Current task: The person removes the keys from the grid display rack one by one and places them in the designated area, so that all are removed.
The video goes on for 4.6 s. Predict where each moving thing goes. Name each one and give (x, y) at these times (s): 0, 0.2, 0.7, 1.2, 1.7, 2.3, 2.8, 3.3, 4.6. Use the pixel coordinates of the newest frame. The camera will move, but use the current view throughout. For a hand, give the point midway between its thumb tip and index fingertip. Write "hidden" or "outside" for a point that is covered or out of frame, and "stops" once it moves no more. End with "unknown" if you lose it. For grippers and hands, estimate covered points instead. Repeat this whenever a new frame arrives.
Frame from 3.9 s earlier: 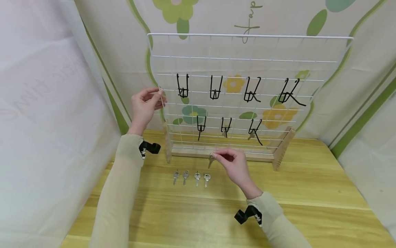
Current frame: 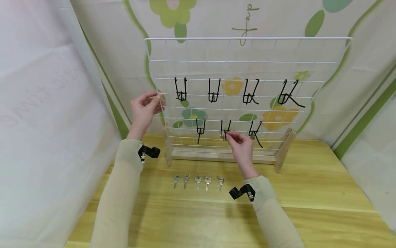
small silver key: (223, 136) (224, 137) (225, 138) (226, 141) (227, 148) (233, 159) (235, 173) (232, 183) (233, 183)
right hand: (227, 134) (227, 134) (228, 135) (228, 139) (231, 143) (239, 155) (239, 171) (236, 180) (241, 165)

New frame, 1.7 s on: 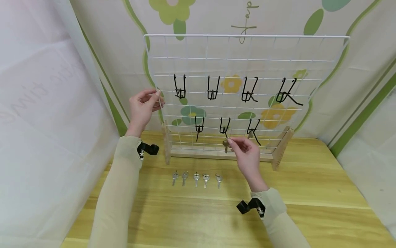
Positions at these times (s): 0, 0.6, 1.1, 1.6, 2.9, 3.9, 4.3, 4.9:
small silver key: (226, 145) (232, 156) (233, 170) (231, 180) stops
right hand: (230, 141) (237, 153) (237, 168) (234, 177) (239, 163) (254, 132) (254, 132) (260, 138)

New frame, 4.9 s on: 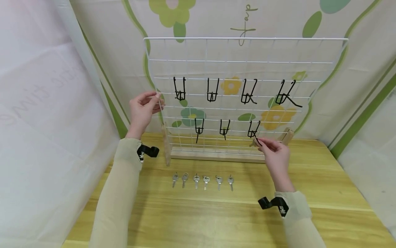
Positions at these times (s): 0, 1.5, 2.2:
small silver key: (254, 143) (251, 179) (244, 181)
right hand: (259, 140) (252, 171) (245, 175)

